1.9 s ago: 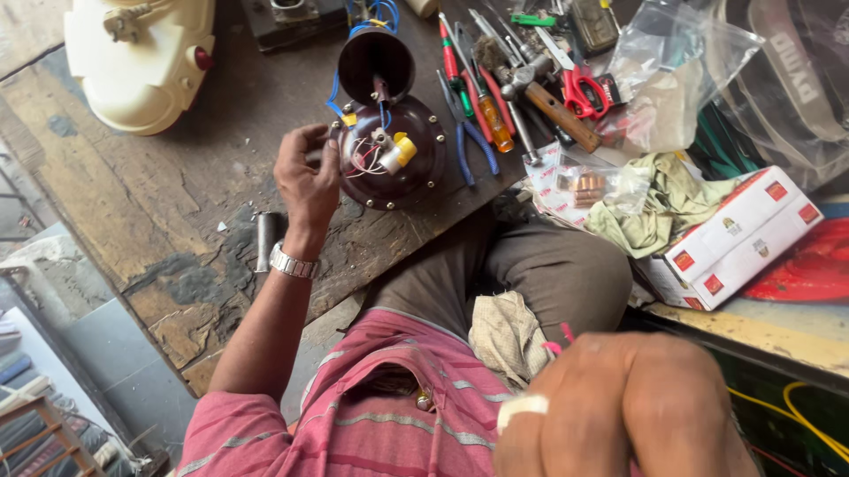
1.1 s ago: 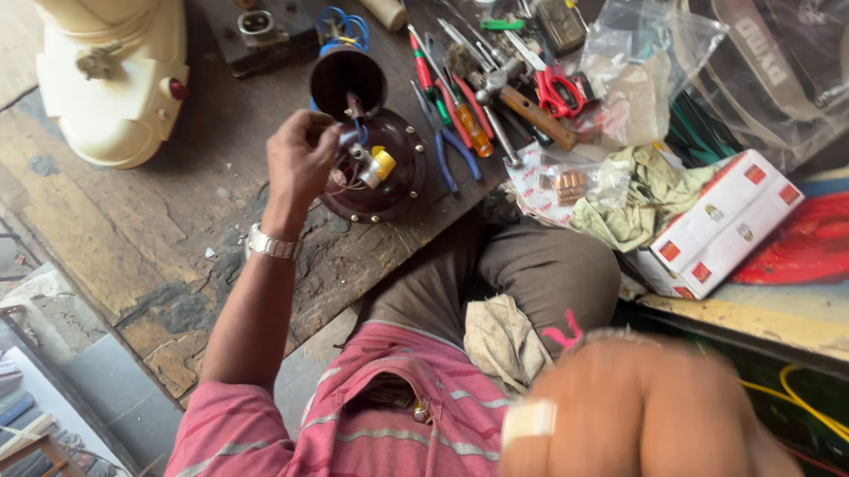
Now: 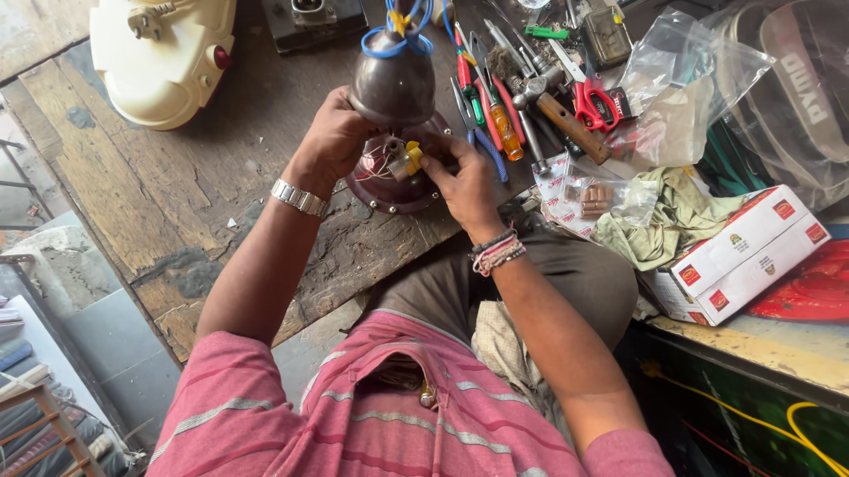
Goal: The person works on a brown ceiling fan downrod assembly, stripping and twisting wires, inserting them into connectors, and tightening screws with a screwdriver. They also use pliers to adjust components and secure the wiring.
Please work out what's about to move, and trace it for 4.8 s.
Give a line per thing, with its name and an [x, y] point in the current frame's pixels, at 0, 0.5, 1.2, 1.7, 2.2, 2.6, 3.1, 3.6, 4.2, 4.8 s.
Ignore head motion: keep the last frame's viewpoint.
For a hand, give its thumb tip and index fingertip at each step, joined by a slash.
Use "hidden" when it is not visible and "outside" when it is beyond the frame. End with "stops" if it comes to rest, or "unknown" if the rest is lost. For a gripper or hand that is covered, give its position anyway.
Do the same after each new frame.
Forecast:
brown downrod with canopy and blue wire: [394, 77] [438, 87] [446, 92] stops
left hand: [392, 111]/[396, 102] [424, 119]/[427, 120] [429, 114]/[431, 109] [433, 118]/[429, 117] [431, 116]/[417, 124] [432, 118]/[418, 116] [437, 118]/[435, 107] [436, 122]/[431, 118] [439, 120]/[436, 109] [436, 118]/[427, 116]
right hand: [423, 159]/[428, 139] [433, 148]/[432, 134] [442, 135]/[434, 134] stops

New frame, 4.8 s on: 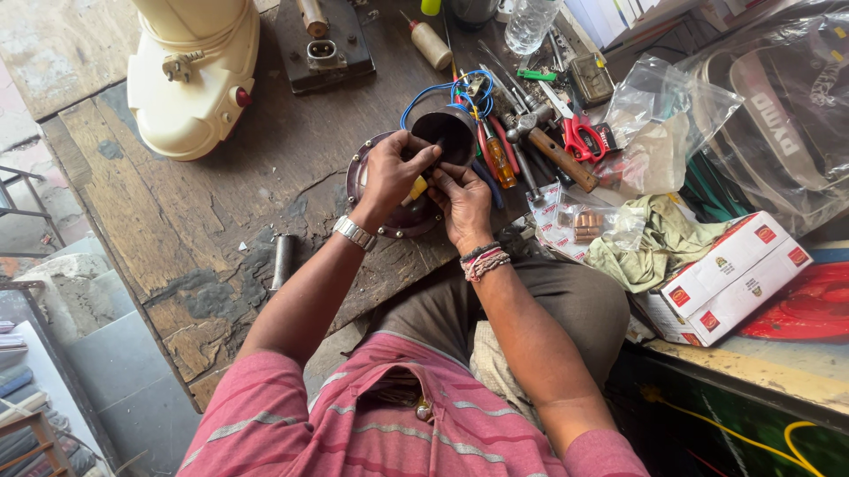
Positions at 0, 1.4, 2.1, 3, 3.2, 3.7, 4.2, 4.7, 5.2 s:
brown downrod with canopy and blue wire: [443, 130] [436, 136] [433, 126] [432, 141] [406, 144] [383, 155] [382, 173] [386, 172] [390, 160]
left hand: [435, 151]/[427, 150] [320, 169]/[301, 151] [438, 146]/[414, 138] [389, 157]/[396, 150] [392, 148]/[398, 148] [380, 157]/[382, 156] [363, 174]/[365, 151] [350, 181]/[357, 154] [378, 179]/[382, 160]
right hand: [442, 171]/[441, 165] [429, 245]/[428, 239] [453, 185]/[472, 163] [458, 120]/[454, 109] [426, 119]/[434, 112] [366, 123]/[397, 102] [401, 184]/[413, 128] [422, 203]/[421, 182] [427, 190]/[418, 181]

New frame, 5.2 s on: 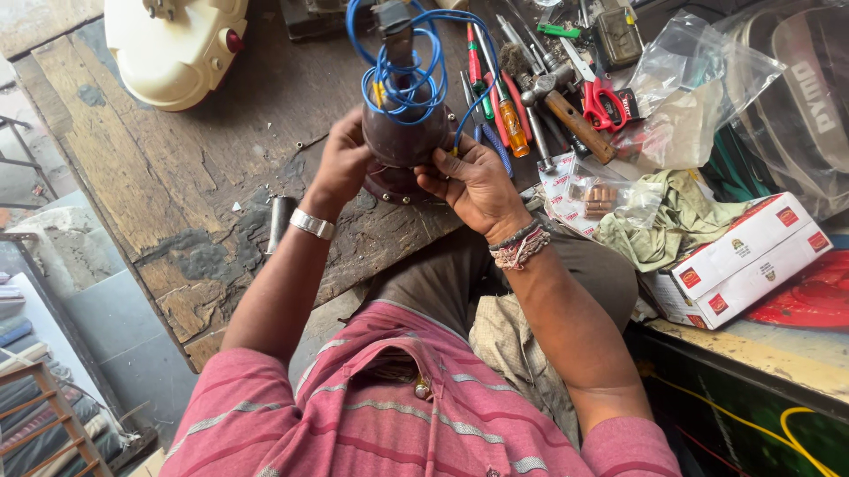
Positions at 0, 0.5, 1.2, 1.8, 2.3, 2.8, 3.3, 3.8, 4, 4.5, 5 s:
maroon ceiling fan motor: [405, 166] [407, 151] [418, 123] [415, 146] [402, 147] [404, 150] [403, 151] [407, 153] [406, 154] [403, 156] [399, 158]
brown downrod with canopy and blue wire: [403, 117] [417, 75] outside [415, 68] [398, 62] [403, 67] [407, 76] [406, 85] stops
left hand: [390, 137]/[394, 116] [409, 102]/[407, 97] [431, 31]/[425, 35] [418, 105]/[414, 87] [409, 100]/[401, 88] [415, 104]/[407, 87] [416, 106]/[407, 91] [414, 115]/[409, 102] [410, 110]/[406, 100] [408, 114]/[403, 97] [405, 111]/[399, 99]
right hand: [441, 152]/[432, 141] [468, 116]/[452, 99] [454, 192]/[470, 168] [477, 171]/[481, 168] [425, 118]/[427, 100] [426, 116]/[435, 85] [427, 114]/[442, 95] [436, 108]/[443, 92] [434, 112]/[440, 92] [430, 119]/[433, 106] [417, 129]/[418, 113]

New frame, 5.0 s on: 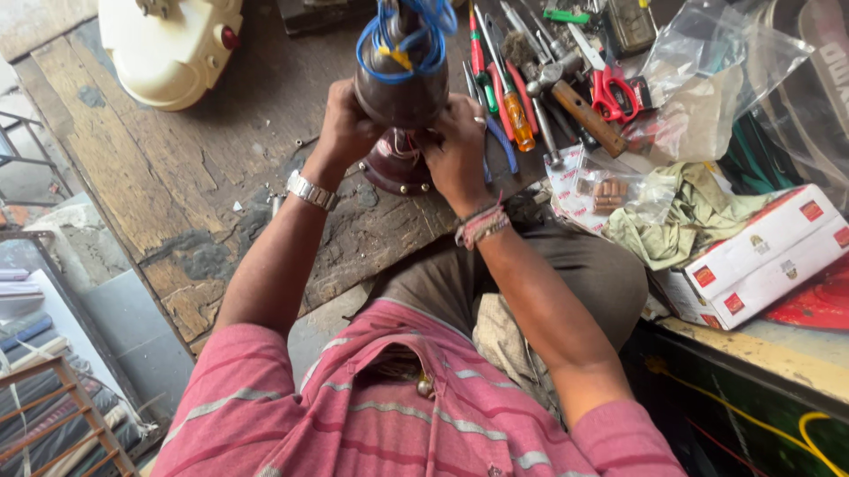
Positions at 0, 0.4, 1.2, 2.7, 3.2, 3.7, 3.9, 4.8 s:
right hand: [419, 126]/[420, 109] [439, 118]/[445, 103] [425, 122]/[433, 113] [412, 124]/[415, 103] [417, 120]/[419, 107] [419, 122]/[419, 107] [416, 121]/[419, 107] [426, 119]/[423, 102]

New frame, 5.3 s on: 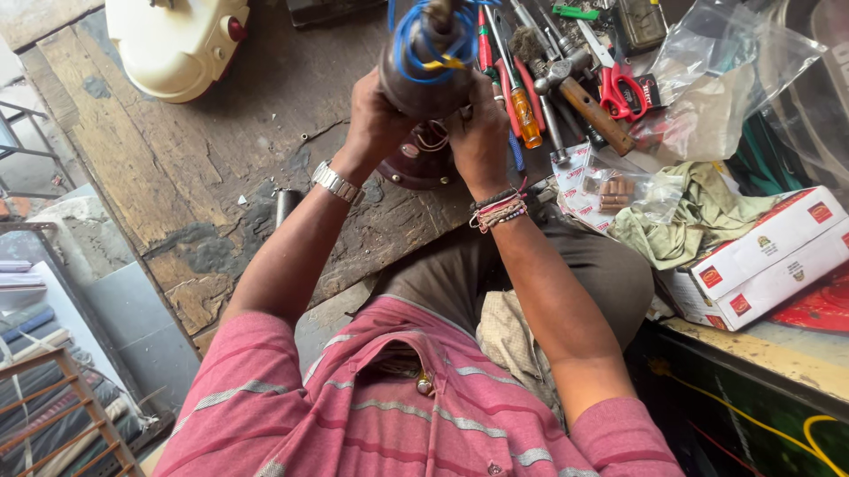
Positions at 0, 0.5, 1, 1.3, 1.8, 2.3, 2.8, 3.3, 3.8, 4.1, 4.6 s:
brown downrod with canopy and blue wire: [426, 73] [431, 56] [431, 64] [425, 76] [412, 78] [401, 73] [396, 69] [399, 77] stops
blue-handled pliers: [516, 152] [516, 152] [516, 152] [516, 152] [516, 152] [516, 152] [499, 120] [499, 123] [446, 169] [445, 166] [505, 157]
left hand: [433, 102]/[420, 77] [443, 97]/[427, 67] [434, 101]/[427, 88] [425, 106]/[419, 94] [413, 108]/[405, 101] [409, 108]/[401, 98] [413, 111]/[403, 85] [415, 115]/[402, 92] stops
right hand: [442, 104]/[459, 73] [444, 98]/[452, 75] [447, 96]/[451, 83] [441, 101]/[449, 80] [440, 108]/[457, 93] [436, 126]/[448, 100] [488, 153]/[500, 127] [516, 123]/[504, 124] [474, 170]/[460, 147] [471, 164]/[459, 140] [487, 166]/[506, 143]

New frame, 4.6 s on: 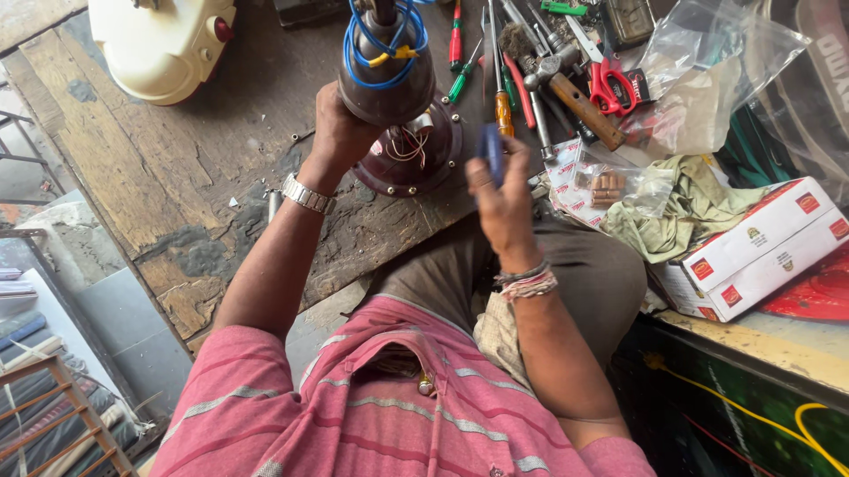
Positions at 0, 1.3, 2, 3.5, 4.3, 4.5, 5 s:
brown downrod with canopy and blue wire: [386, 77] [384, 75] [387, 80] [396, 73] [396, 64] [398, 62] [385, 68]
left hand: [402, 110]/[387, 91] [395, 103]/[385, 92] [397, 109]/[385, 98] [397, 75]/[386, 55] [410, 98]/[400, 69] [410, 96]/[401, 68] [397, 96]/[385, 69]
right hand: [476, 161]/[495, 136] [421, 107]/[419, 95] [418, 112]/[421, 91] [420, 111]/[415, 93] [419, 114]/[419, 93] [419, 114]/[418, 94] [409, 110]/[408, 92]

